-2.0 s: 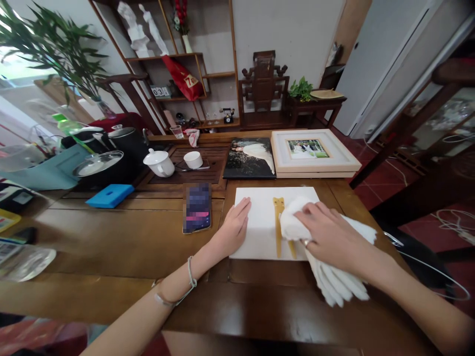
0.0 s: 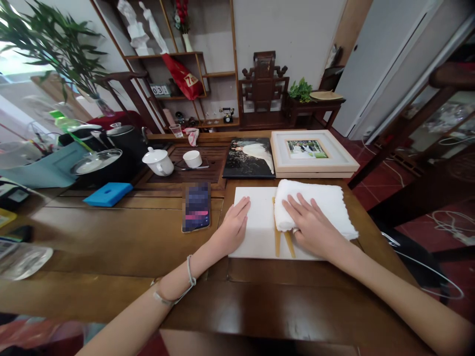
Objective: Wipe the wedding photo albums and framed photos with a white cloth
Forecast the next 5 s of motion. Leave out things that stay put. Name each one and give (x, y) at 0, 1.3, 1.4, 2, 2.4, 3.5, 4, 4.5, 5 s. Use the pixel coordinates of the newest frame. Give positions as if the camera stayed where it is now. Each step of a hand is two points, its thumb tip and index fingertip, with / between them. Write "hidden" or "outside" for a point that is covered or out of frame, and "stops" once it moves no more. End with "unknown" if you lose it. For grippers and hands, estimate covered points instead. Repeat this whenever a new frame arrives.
white cloth: (313, 209) (287, 236) (286, 258) (311, 213) (305, 214) (283, 202) (298, 195) (284, 192) (295, 191)
right hand: (302, 225)/(285, 202) (268, 263)/(253, 233) (262, 290)/(247, 254) (293, 226)/(278, 205) (292, 232)/(273, 205) (280, 219)/(260, 212) (294, 204)/(278, 203) (280, 199)/(269, 201) (287, 203)/(273, 194)

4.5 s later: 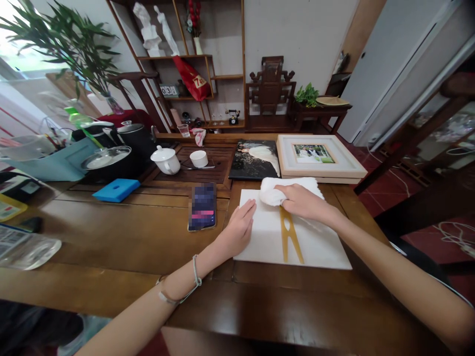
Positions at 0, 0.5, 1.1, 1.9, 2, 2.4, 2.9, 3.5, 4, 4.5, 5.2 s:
white cloth: (292, 195) (302, 194) (294, 206) (303, 230) (297, 247) (302, 204) (292, 239) (323, 260) (317, 209) (324, 226) (333, 253)
right hand: (287, 201)/(276, 203) (293, 206)/(280, 197) (281, 224)/(268, 200) (289, 254)/(275, 223) (279, 278)/(265, 241) (299, 223)/(279, 201) (282, 270)/(261, 237) (307, 285)/(284, 246) (311, 229)/(294, 206) (306, 230)/(300, 219) (312, 249)/(303, 228)

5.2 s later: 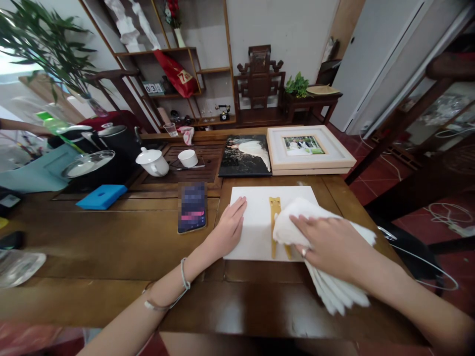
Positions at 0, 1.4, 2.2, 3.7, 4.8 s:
white cloth: (322, 245) (336, 271) (331, 270) (306, 261) (288, 237)
right hand: (302, 243)/(293, 222) (344, 301)/(297, 276) (325, 290)/(287, 254) (295, 298)/(262, 256) (275, 266)/(254, 235)

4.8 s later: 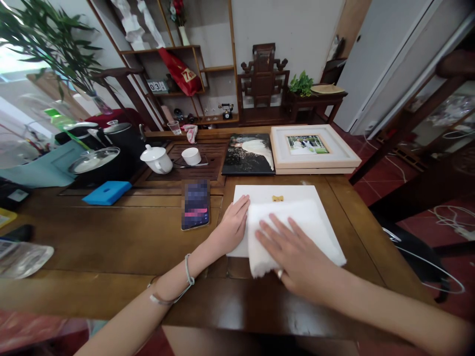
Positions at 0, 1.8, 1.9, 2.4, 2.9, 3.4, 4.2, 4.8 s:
white cloth: (291, 235) (321, 212) (318, 209) (278, 193) (310, 199) (253, 185) (284, 201) (291, 217)
right hand: (277, 264)/(256, 233) (308, 202)/(303, 208) (302, 205)/(298, 211) (271, 207)/(258, 201) (298, 200)/(290, 204) (246, 196)/(239, 193) (273, 221)/(261, 197) (295, 243)/(263, 219)

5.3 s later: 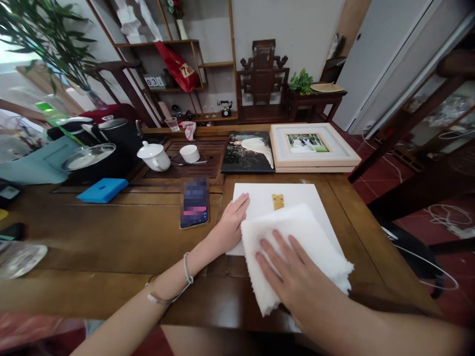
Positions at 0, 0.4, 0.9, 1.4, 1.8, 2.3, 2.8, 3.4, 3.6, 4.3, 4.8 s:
white cloth: (291, 255) (299, 205) (298, 228) (322, 247) (309, 201) (323, 239) (330, 248) (301, 204) (291, 248) (283, 250) (295, 201)
right hand: (279, 295)/(255, 255) (297, 221)/(274, 201) (291, 245)/(270, 219) (314, 272)/(283, 235) (302, 217)/(283, 193) (329, 252)/(292, 230) (331, 266)/(295, 237) (285, 225)/(270, 202) (284, 281)/(253, 247) (260, 276)/(247, 238) (286, 223)/(269, 201)

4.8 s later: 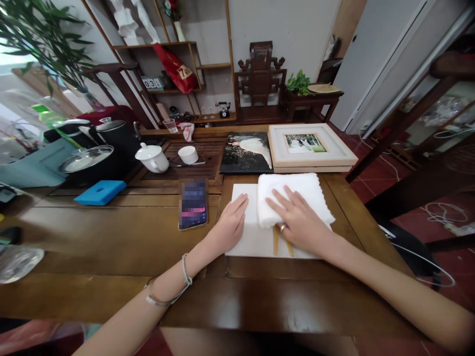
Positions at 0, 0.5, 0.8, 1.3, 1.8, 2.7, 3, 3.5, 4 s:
white cloth: (293, 201) (298, 190) (317, 244) (312, 191) (283, 188) (263, 185) (250, 184) (281, 249) (272, 208)
left hand: (244, 215)/(252, 199) (245, 215)/(252, 199) (245, 214)/(252, 199) (245, 215)/(252, 200) (245, 214)/(253, 198) (244, 215)/(251, 199) (245, 214)/(255, 200) (242, 214)/(247, 196) (234, 209)/(242, 195)
right hand: (284, 222)/(267, 201) (294, 206)/(276, 187) (322, 271)/(282, 239) (304, 206)/(290, 186) (273, 199)/(260, 192) (253, 189)/(249, 188) (242, 190)/(236, 191) (269, 280)/(248, 249) (261, 235)/(245, 210)

